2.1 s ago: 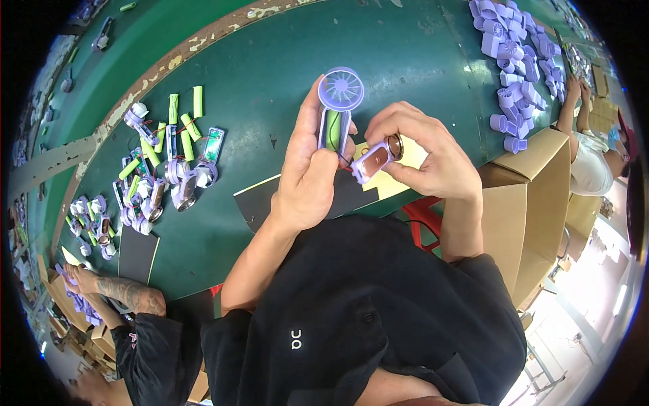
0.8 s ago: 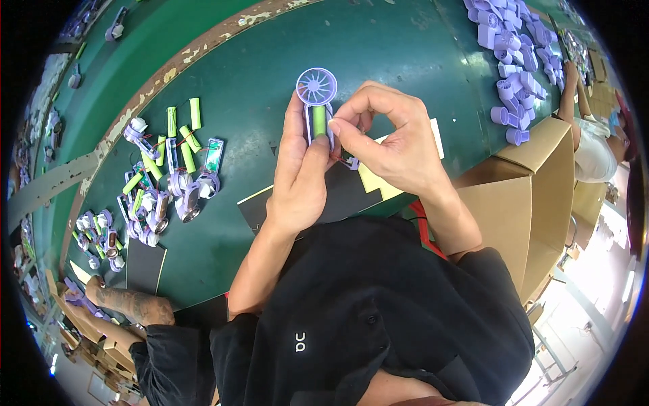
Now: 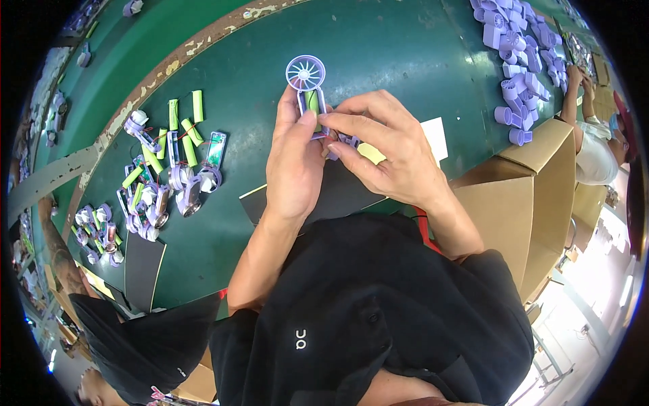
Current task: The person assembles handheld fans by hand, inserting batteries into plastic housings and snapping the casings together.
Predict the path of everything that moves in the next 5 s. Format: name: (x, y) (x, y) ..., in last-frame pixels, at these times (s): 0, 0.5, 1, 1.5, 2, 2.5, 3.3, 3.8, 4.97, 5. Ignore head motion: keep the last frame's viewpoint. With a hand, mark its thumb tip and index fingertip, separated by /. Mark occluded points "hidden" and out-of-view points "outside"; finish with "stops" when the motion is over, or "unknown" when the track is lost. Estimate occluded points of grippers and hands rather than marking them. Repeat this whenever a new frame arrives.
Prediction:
purple fan housing: (308, 91) (285, 89) (304, 90) (317, 94) (330, 98) (331, 95) (314, 85) stops
fan motor and circuit board assembly: (343, 145) (323, 145) (339, 151) (346, 153) (350, 164) (356, 165) (357, 160) (348, 156) (334, 156) (334, 156)
green battery: (312, 105) (290, 99) (312, 101) (323, 106) (329, 116) (334, 110) hidden hidden hidden hidden
black foam pad: hidden (377, 193) (388, 196) (398, 198) (413, 169) (344, 134) (333, 120) hidden (321, 113) (321, 113)
left hand: (309, 116)/(308, 80) (296, 109)/(299, 88) (319, 109)/(323, 93) (332, 120)/(329, 90) (336, 124)/(340, 101) (333, 138)/(313, 80) (332, 133)/(298, 78) (323, 121)/(298, 74) (314, 121)/(311, 74) (313, 125)/(311, 75)
right hand: (337, 147)/(328, 120) (385, 146)/(379, 125) (383, 201)/(380, 183) (389, 202)/(393, 195) (419, 173)/(428, 162) (365, 127)/(367, 122) (345, 110)/(339, 108) (326, 111)/(322, 109) (340, 134)/(327, 105) (343, 141)/(327, 108)

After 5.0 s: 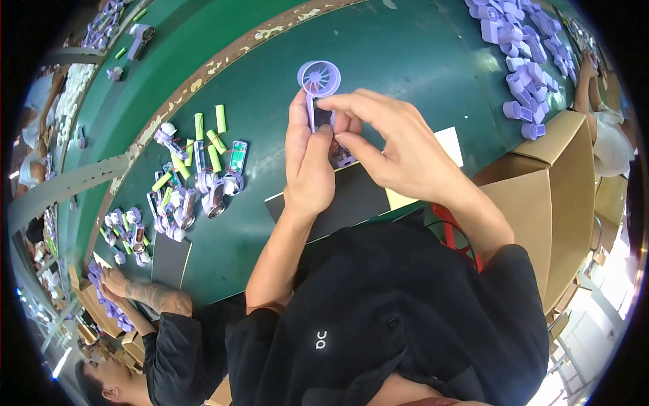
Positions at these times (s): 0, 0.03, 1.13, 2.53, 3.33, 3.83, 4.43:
purple fan housing: (318, 93) (318, 92) (328, 91) (335, 109) (333, 110) (343, 111) (344, 108)
fan motor and circuit board assembly: (343, 158) (342, 158) (354, 166) (378, 112) (370, 110) (373, 116) (371, 109)
black foam pad: (322, 117) (322, 117) hidden (342, 130) hidden hidden hidden
left hand: (321, 127)/(317, 86) (321, 130)/(317, 87) (332, 126)/(314, 77) (344, 158)/(324, 90) (336, 149)/(317, 99) (342, 157)/(323, 98) (350, 145)/(334, 89)
right hand: (343, 135)/(328, 110) (345, 141)/(328, 112) (327, 104)/(323, 77) (380, 94)/(391, 72) (369, 119)/(387, 79) (369, 109)/(380, 79) (364, 108)/(374, 75)

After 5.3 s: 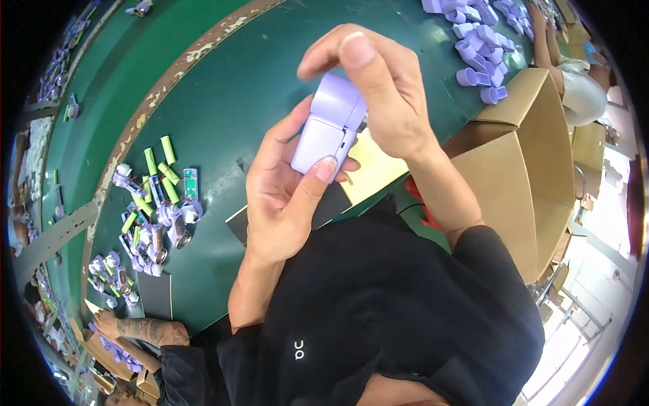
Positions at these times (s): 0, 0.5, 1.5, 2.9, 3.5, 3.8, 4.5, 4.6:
purple fan housing: (327, 122) (345, 122) (312, 141) (192, 75) hidden hidden hidden hidden
fan motor and circuit board assembly: (350, 135) (365, 134) (287, 134) (203, 69) hidden hidden hidden hidden
left hand: (329, 158)/(311, 107) (350, 162)/(314, 115) (279, 153)/(319, 122) (214, 88)/(198, 72) outside/(151, 9) (96, 44)/(98, 46) (77, 205)/(70, 187) (73, 205)/(66, 187)
right hand: (336, 45)/(320, 77) (370, 25)/(350, 73) (288, 80)/(299, 110) (317, 96)/(315, 99) (288, 133)/(284, 117) (237, 150)/(229, 138) (190, 244)/(176, 242) (184, 234)/(160, 234)

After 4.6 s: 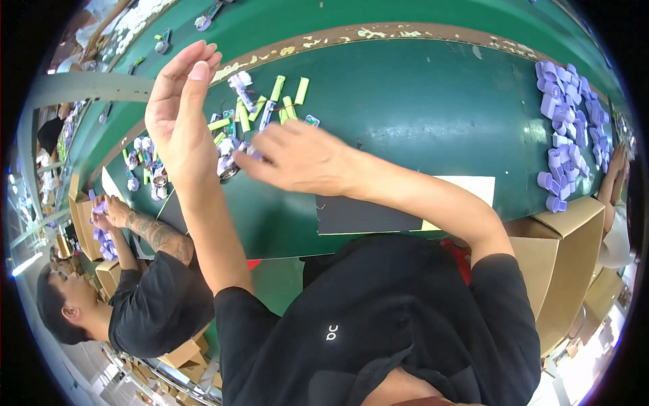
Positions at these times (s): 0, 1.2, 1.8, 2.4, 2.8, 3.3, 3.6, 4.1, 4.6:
purple fan housing: hidden (544, 76) (491, 80) (390, 101) (400, 119) (395, 121) (410, 130) (428, 140) (423, 137)
fan motor and circuit board assembly: hidden (474, 154) (490, 154) (496, 157) (496, 166) (502, 172) (503, 180) (493, 148) (484, 149)
green battery: (292, 122) (426, 120) (454, 124) (447, 135) (420, 149) (433, 153) (432, 162) (421, 168) (406, 152)
left hand: (202, 64)/(201, 46) (535, 85)/(540, 67) (553, 82)/(546, 61) (389, 92)/(397, 88) (401, 119)/(405, 111) (401, 112)/(401, 106) (390, 109)/(415, 114) (398, 116)/(439, 112) (421, 162)/(411, 87)
right hand: (273, 166)/(253, 152) (473, 164)/(489, 147) (497, 162)/(504, 145) (504, 173)/(518, 139) (509, 189)/(522, 137) (518, 195)/(532, 141) (522, 203)/(533, 143) (509, 160)/(516, 118) (494, 163)/(507, 119)

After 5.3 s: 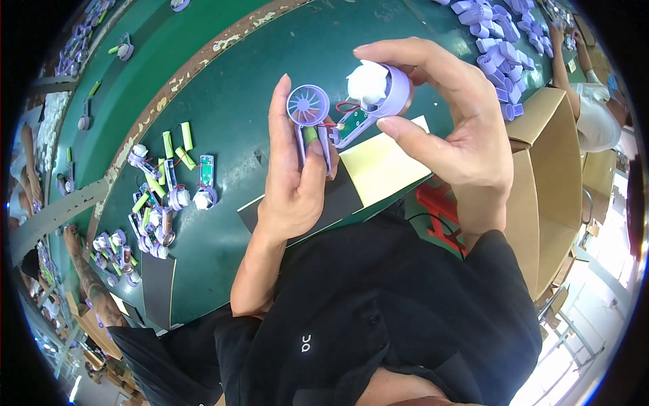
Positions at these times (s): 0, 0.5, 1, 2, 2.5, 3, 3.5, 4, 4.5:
purple fan housing: (310, 124) (284, 121) (291, 124) (309, 123) (304, 116) (302, 114) (306, 112) (286, 110) (304, 121)
fan motor and circuit board assembly: (367, 101) (303, 101) (300, 101) hidden hidden hidden hidden (320, 96) (344, 124)
green battery: (311, 139) (289, 129) (295, 132) (314, 138) hidden hidden hidden (293, 118) (308, 129)
black foam pad: hidden hidden (341, 166) (325, 156) (316, 146) (313, 136) (311, 138) stops
left hand: (317, 138)/(287, 80) (294, 133)/(268, 88) (302, 130)/(266, 94) (321, 171)/(274, 85) (324, 159)/(267, 84) (316, 145)/(260, 85) (321, 143)/(273, 87) (308, 135)/(259, 80) (309, 143)/(266, 74)
right hand: (390, 125)/(368, 57) (362, 176)/(356, 156) (343, 169)/(344, 158) (348, 146)/(349, 143) (337, 137)/(332, 138) (335, 131)/(320, 125) (324, 131)/(317, 129) (325, 147)/(303, 129) (384, 108)/(384, 56)

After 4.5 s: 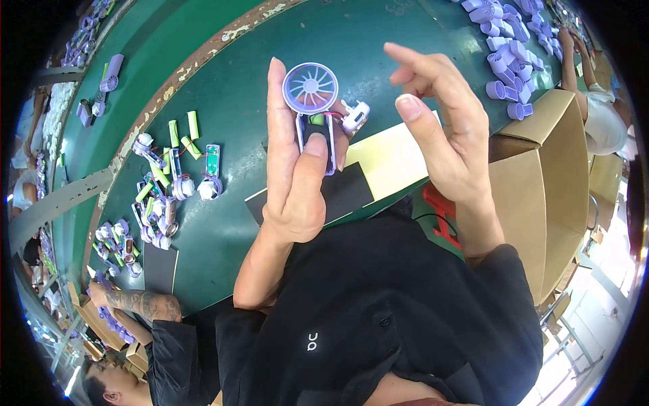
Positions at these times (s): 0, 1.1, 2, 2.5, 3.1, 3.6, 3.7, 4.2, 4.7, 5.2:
purple fan housing: (312, 112) (321, 109) (312, 108) (310, 106) (288, 118) (293, 109) (292, 106) (301, 109) (316, 103) (320, 113)
fan motor and circuit board assembly: (354, 116) (359, 99) (344, 104) (341, 103) (355, 83) (325, 81) (321, 92) (325, 104) (346, 97) (364, 104)
green battery: (316, 121) hidden hidden hidden (298, 138) (299, 113) (300, 114) (307, 117) (322, 125) (385, 128)
black foam pad: (316, 133) (325, 127) hidden hidden (294, 138) (306, 130) (309, 132) (324, 141) (339, 150) (416, 116)
left hand: (318, 134)/(274, 64) (319, 134)/(299, 64) (321, 131)/(287, 66) (325, 129)/(286, 66) (289, 155)/(265, 74) (312, 154)/(254, 70) (316, 154)/(252, 74) (305, 123)/(274, 77) (309, 112)/(285, 68) (308, 114)/(301, 70)
right hand: (395, 100)/(396, 48) (368, 115)/(374, 64) (357, 115)/(354, 66) (354, 117)/(351, 65) (367, 99)/(390, 46) (332, 140)/(319, 117) (330, 137)/(311, 114) (332, 136)/(331, 127) (347, 155)/(355, 143) (427, 114)/(426, 110)

